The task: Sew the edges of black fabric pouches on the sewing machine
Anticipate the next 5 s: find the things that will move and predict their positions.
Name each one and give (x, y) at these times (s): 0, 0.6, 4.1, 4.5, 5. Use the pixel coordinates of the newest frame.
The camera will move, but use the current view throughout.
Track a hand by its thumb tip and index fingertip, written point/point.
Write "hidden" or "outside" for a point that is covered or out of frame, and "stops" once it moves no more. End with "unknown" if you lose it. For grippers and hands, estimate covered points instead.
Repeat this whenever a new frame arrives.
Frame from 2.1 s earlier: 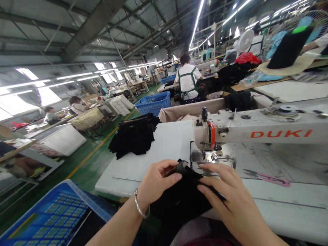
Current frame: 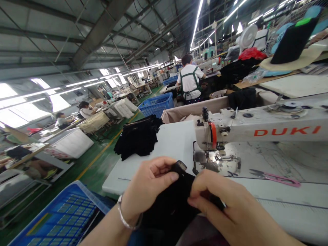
black fabric pouch: (173, 204) (179, 166) hidden (187, 165) (189, 163)
left hand: (182, 176)/(183, 169) (199, 152)/(200, 148) unknown
right hand: (198, 194)/(196, 201) (205, 168)/(198, 167) (235, 198)/(227, 190) (232, 168)/(227, 165) (228, 202)/(227, 197)

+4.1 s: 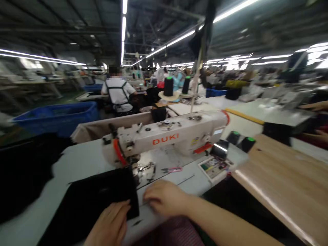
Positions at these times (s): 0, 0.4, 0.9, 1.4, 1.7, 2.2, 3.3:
black fabric pouch: hidden (95, 204) (98, 202) (97, 203) (97, 203) (100, 192) (100, 192)
right hand: (149, 206)/(143, 201) (149, 176)/(146, 176) (143, 215)/(143, 210) (145, 216)/(139, 220) (142, 215)/(135, 220) (142, 212)/(136, 214) (143, 212)/(135, 212)

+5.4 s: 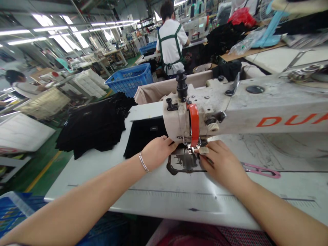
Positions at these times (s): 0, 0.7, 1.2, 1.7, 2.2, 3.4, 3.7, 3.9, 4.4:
black fabric pouch: (149, 135) (165, 201) (166, 196) (170, 200) (167, 188) (171, 191) (172, 191) (171, 191) (167, 185)
left hand: (172, 150)/(180, 145) (180, 170)/(197, 163) (178, 160)/(187, 156) (186, 162)/(187, 162) outside/(197, 207) outside outside outside (190, 240)/(204, 220)
right hand: (202, 157)/(198, 155) (200, 159)/(200, 162) (199, 171)/(186, 167) (197, 172)/(191, 169) outside outside outside outside outside

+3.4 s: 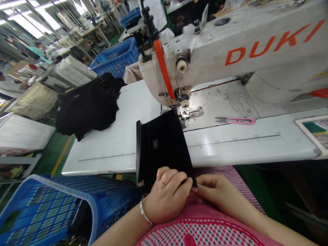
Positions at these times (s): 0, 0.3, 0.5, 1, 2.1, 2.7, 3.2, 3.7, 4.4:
black fabric pouch: (164, 149) (164, 149) (164, 150) (159, 144) (154, 114) (152, 103) (151, 99) (146, 98) (161, 154)
left hand: (186, 187)/(193, 181) (186, 184)/(192, 181) (185, 182)/(191, 182) (180, 177)/(190, 163) (175, 138)/(180, 136) (171, 120)/(177, 119) (171, 116)/(176, 116) (160, 118)/(163, 116) (172, 131)/(178, 122)
right hand: (191, 189)/(196, 198) (194, 196)/(195, 202) (203, 186)/(200, 187) (199, 180)/(189, 178) (188, 140)/(179, 136) (184, 126)/(179, 119) (184, 124)/(180, 119) (189, 120)/(187, 120) (192, 117)/(189, 117)

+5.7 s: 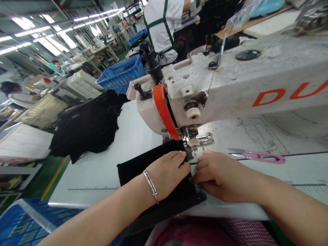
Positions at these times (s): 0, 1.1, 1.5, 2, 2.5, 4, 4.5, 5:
black fabric pouch: (156, 179) (154, 174) (152, 162) (149, 141) (146, 128) (149, 132) stops
left hand: (185, 170)/(186, 169) (196, 200)/(195, 181) (188, 183)/(190, 171) (183, 159)/(185, 149) (174, 150)/(177, 148) (181, 143)/(181, 144) stops
right hand: (202, 184)/(199, 192) (207, 183)/(205, 190) (203, 174)/(186, 168) (197, 156)/(185, 149) (199, 145)/(198, 145) (191, 147)/(188, 145) stops

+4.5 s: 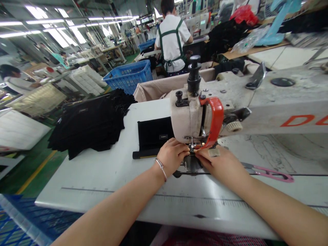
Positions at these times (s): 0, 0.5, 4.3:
black fabric pouch: (90, 121) (90, 121) (152, 161)
left hand: (189, 151)/(190, 151) (189, 151)/(189, 150) (159, 158)/(156, 160)
right hand: (200, 155)/(198, 156) (200, 155)/(198, 154) (187, 187)/(184, 175)

